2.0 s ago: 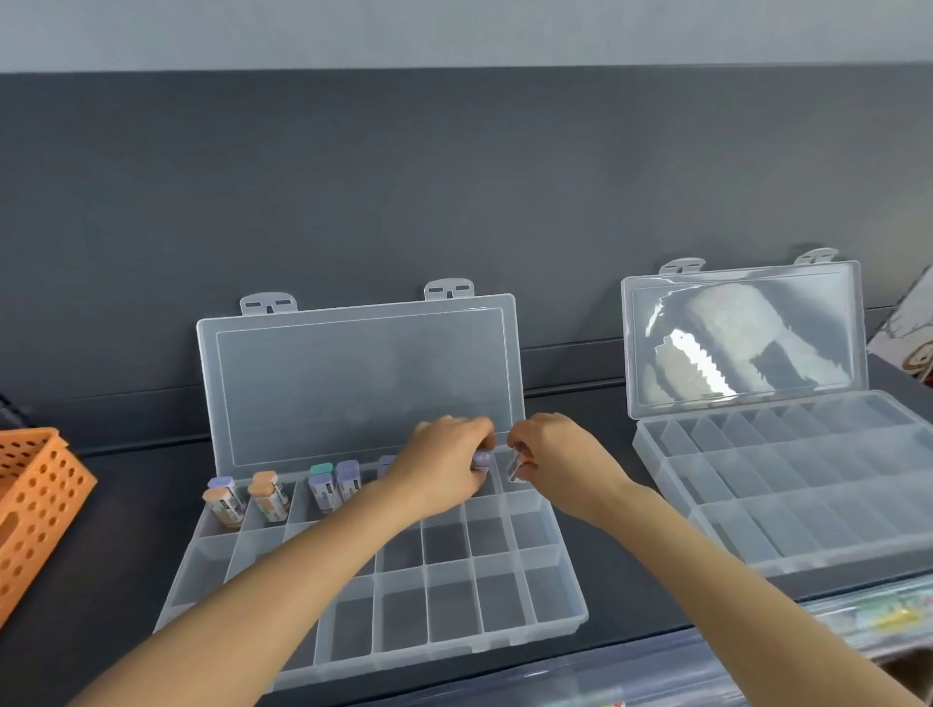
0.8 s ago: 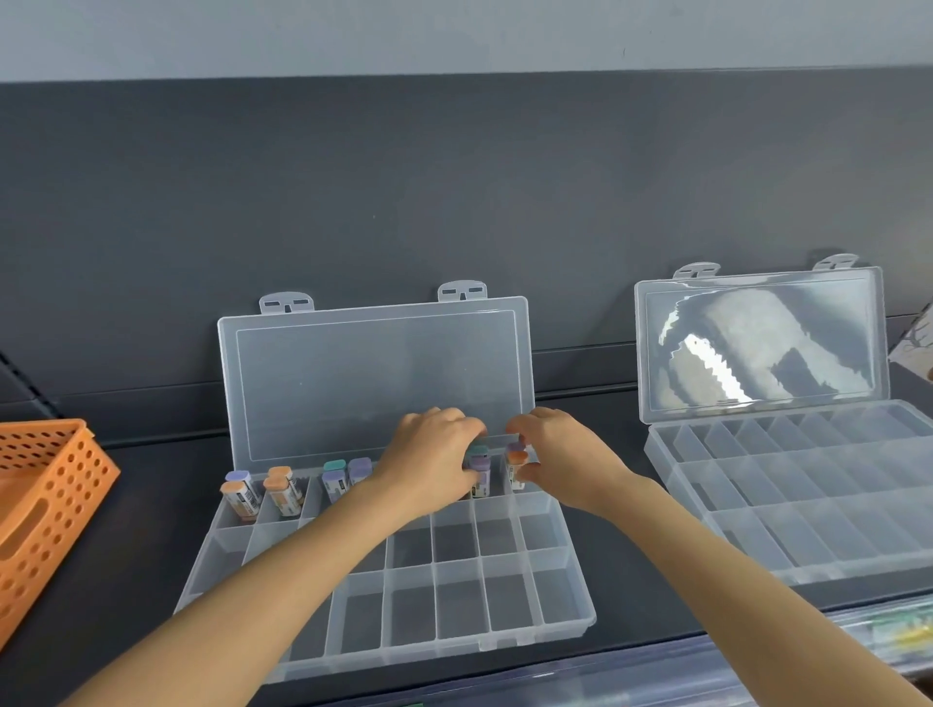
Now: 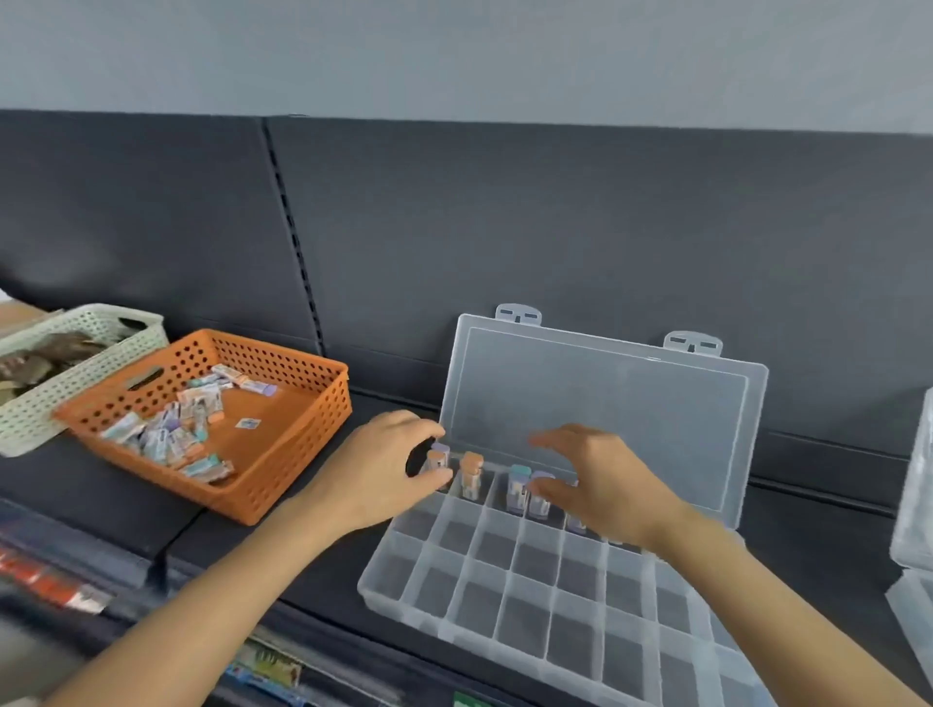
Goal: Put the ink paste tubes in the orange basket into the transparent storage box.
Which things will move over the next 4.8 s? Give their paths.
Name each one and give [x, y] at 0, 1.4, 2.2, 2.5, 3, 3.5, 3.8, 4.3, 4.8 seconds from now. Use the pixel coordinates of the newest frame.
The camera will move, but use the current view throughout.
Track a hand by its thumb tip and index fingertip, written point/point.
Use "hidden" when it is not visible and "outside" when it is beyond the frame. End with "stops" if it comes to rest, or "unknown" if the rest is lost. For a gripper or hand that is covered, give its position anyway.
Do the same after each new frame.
teal and orange tube pair: hidden hidden [199, 423] [206, 417] [199, 395] [205, 396] [211, 394] stops
teal and peach tube pair: [208, 468] [208, 468] [208, 468] [208, 468] [222, 454] [237, 451] [241, 440] [246, 422] [233, 417]
left hand: [454, 460]/[451, 417] [176, 402]/[195, 379] [197, 431]/[226, 409] [212, 421]/[220, 415] [206, 397]/[228, 386] [210, 400]/[241, 381] [218, 398]/[254, 378] [221, 401]/[246, 393] [223, 400]/[249, 383]
right hand: [526, 475]/[524, 439] [208, 407]/[228, 379] [229, 405]/[238, 390] [220, 443]/[218, 430] [230, 460]/[235, 435] [251, 451]/[253, 439] [243, 451]/[258, 441] [259, 411]/[262, 415] [250, 414]/[239, 418]

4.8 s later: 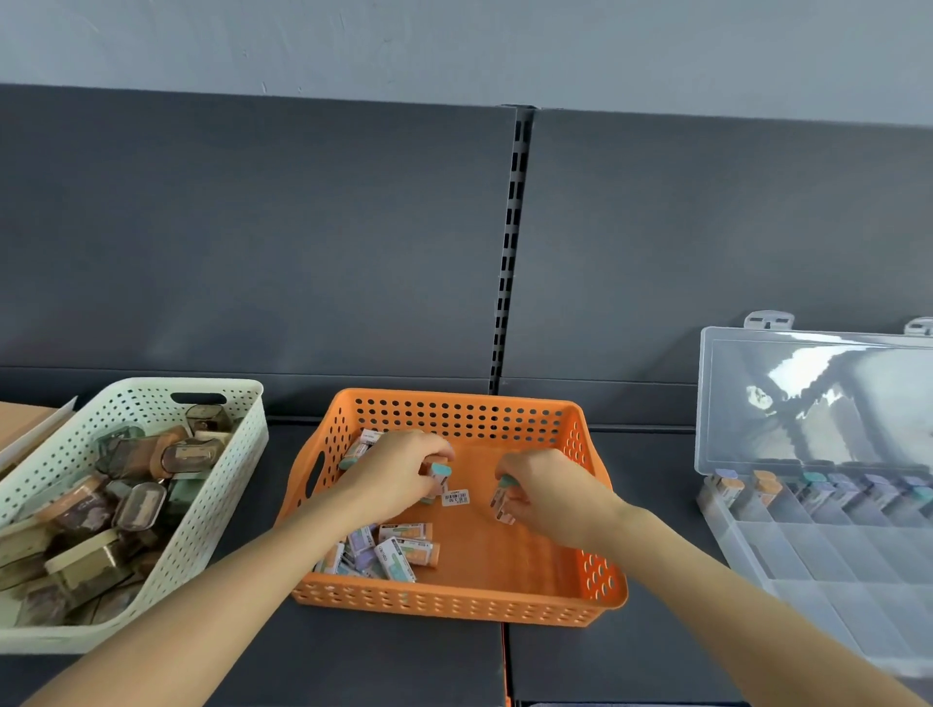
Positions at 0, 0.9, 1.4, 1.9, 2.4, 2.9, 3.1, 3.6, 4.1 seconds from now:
teal and orange tube pair: [436, 474] [747, 459] [777, 528] [762, 541] stops
teal and peach tube pair: [504, 499] [801, 462] [845, 534] [805, 543] stops
left hand: [438, 477]/[457, 448] [744, 459]/[763, 433] [791, 532]/[788, 502] [772, 531]/[772, 501] [773, 530]/[769, 499] [776, 537]/[770, 502] [785, 533]/[778, 473] [698, 500]/[675, 425] [464, 498]/[453, 447]
right hand: [510, 488]/[503, 498] [800, 460]/[796, 430] [840, 526]/[829, 510] [800, 531]/[789, 523] [795, 533]/[776, 513] [793, 537]/[770, 510] [809, 528]/[778, 480] [748, 500]/[709, 436] [558, 494]/[534, 448]

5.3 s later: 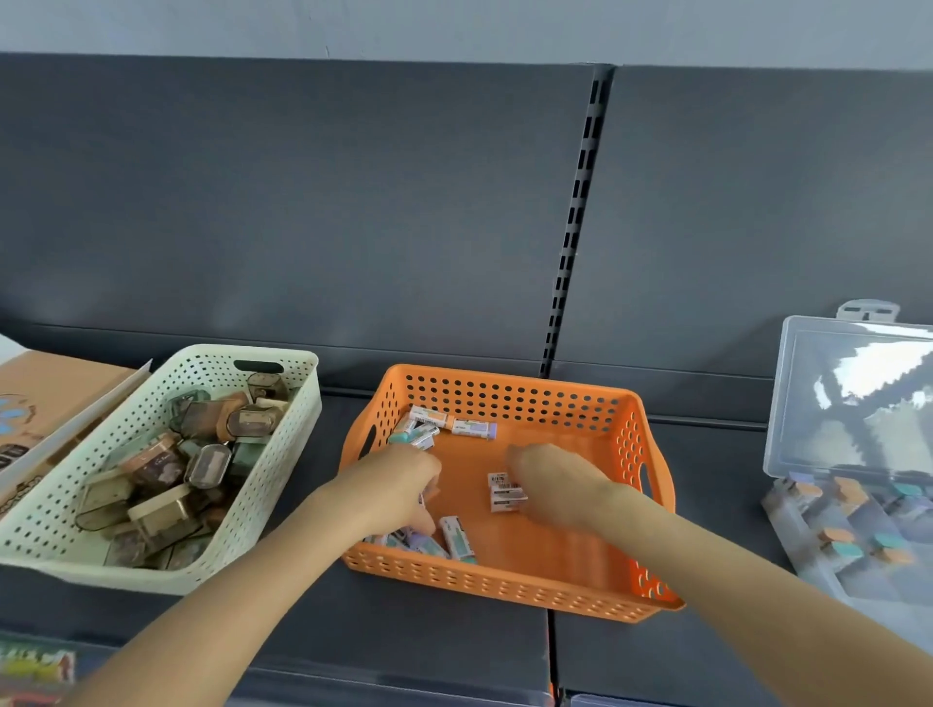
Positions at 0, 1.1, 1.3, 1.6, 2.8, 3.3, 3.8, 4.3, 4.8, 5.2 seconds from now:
lavender and teal tube pair: [440, 541] [472, 536] [480, 540] [478, 537] [484, 503] [524, 460] [686, 466] outside outside outside
orange tube pair: [506, 491] [531, 497] [533, 497] [537, 496] [551, 496] [588, 463] [755, 465] outside outside outside
left hand: [429, 524]/[431, 491] [468, 543]/[482, 521] [464, 548]/[482, 526] [468, 540]/[475, 521] [482, 512]/[482, 496] [544, 471]/[530, 443] [693, 468]/[686, 437] outside outside outside
right hand: [530, 490]/[514, 473] [535, 493]/[528, 475] [537, 495]/[530, 476] [541, 491]/[535, 473] [558, 470]/[542, 460] [611, 452]/[589, 427] [765, 457]/[752, 422] outside outside outside

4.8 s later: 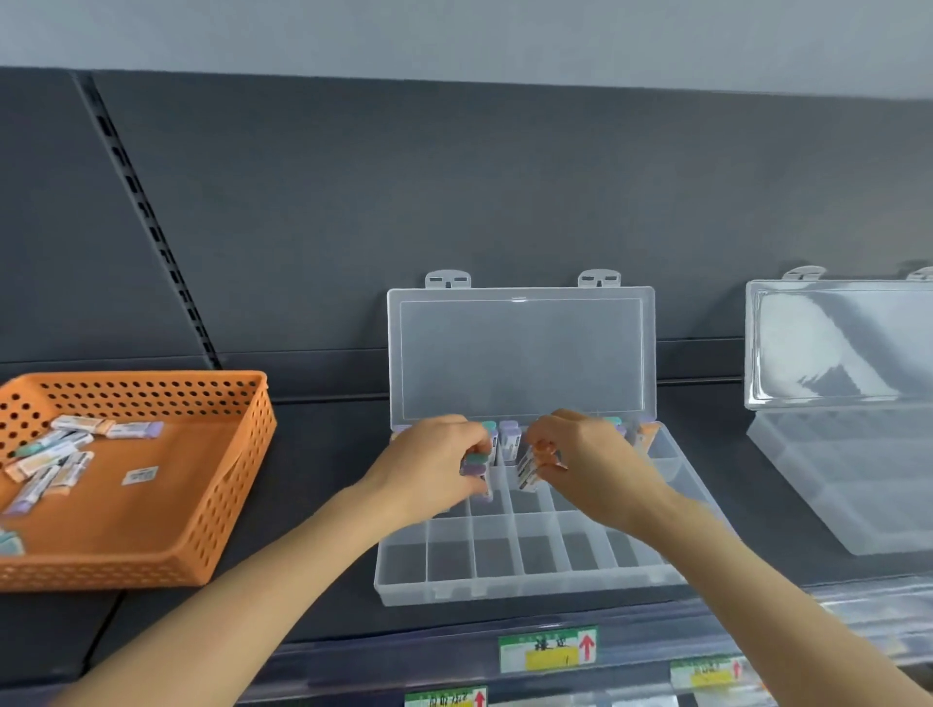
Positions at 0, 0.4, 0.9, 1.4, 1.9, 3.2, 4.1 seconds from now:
lavender and teal tube pair: [477, 469] [485, 482] [479, 483] stops
orange tube pair: [532, 466] [518, 483] stops
purple tube pair: [32, 483] [32, 483] [32, 483] [32, 483] [32, 483] [20, 511] [40, 460]
left hand: [491, 478]/[484, 452] [494, 467]/[494, 457] [490, 474]/[483, 455] [484, 468]/[472, 427] [298, 434]/[288, 375] [60, 487]/[84, 442] [38, 467]/[23, 473]
right hand: [538, 446]/[521, 434] [516, 460]/[498, 444] [513, 469]/[503, 451] [506, 454]/[492, 415] [363, 437]/[352, 396] [105, 441]/[119, 398] [85, 463]/[94, 425]

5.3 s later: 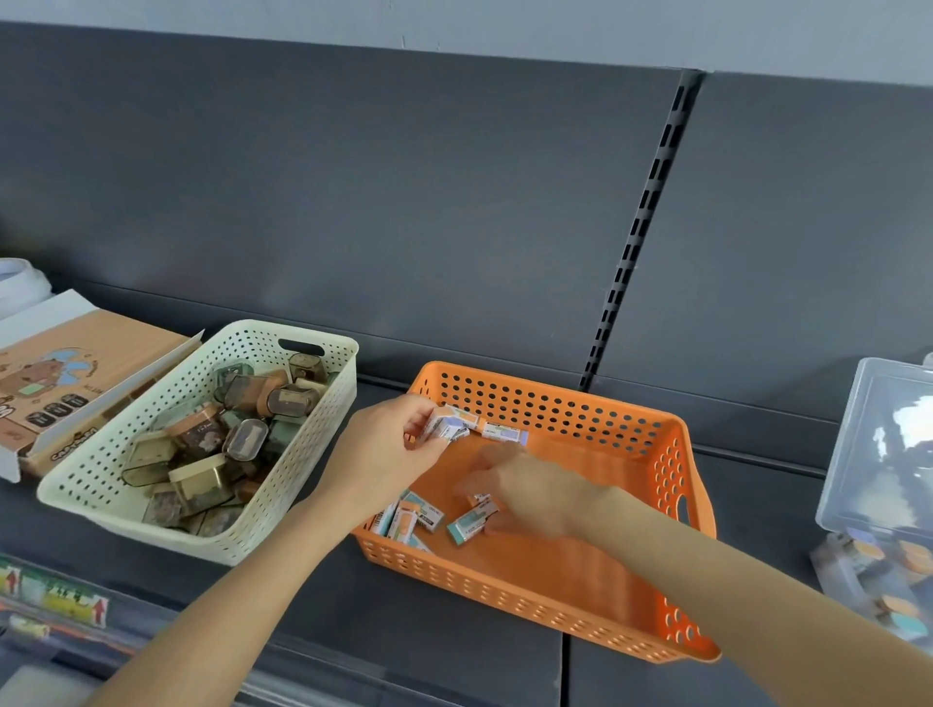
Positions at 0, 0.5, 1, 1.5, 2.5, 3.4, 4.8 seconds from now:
purple tube pair: [448, 427] [447, 426] [442, 436] [439, 441] [556, 455] outside outside
mint and orange tube pair: [471, 520] [487, 482] [492, 493] [488, 506] [647, 476] outside outside
left hand: [447, 432]/[447, 411] [447, 433]/[445, 412] [445, 442]/[446, 412] [444, 445]/[441, 418] [556, 444]/[571, 409] outside outside
right hand: [485, 521]/[452, 484] [496, 475]/[487, 464] [505, 498]/[505, 473] [490, 511]/[502, 491] [631, 473]/[630, 459] outside outside

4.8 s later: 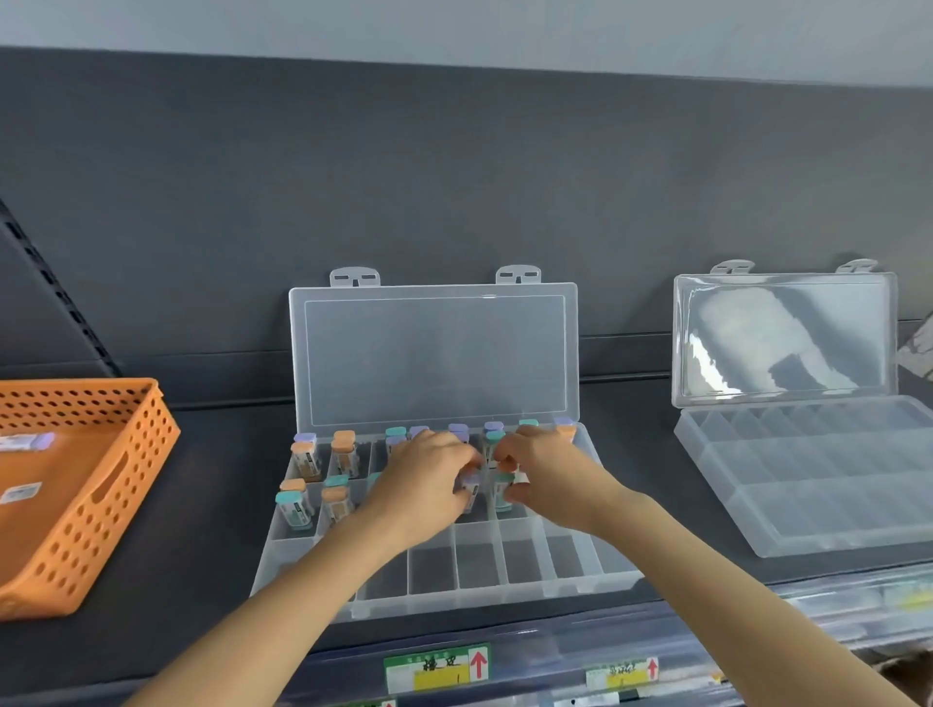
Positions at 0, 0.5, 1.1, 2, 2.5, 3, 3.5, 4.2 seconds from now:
left hand: [467, 477]/[477, 467] [480, 475]/[476, 465] [402, 467]/[388, 412] outside outside outside outside outside/[0, 460]
right hand: [504, 480]/[500, 462] [503, 474]/[492, 464] [432, 458]/[414, 421] [11, 508]/[7, 476] outside outside outside outside/[1, 422]

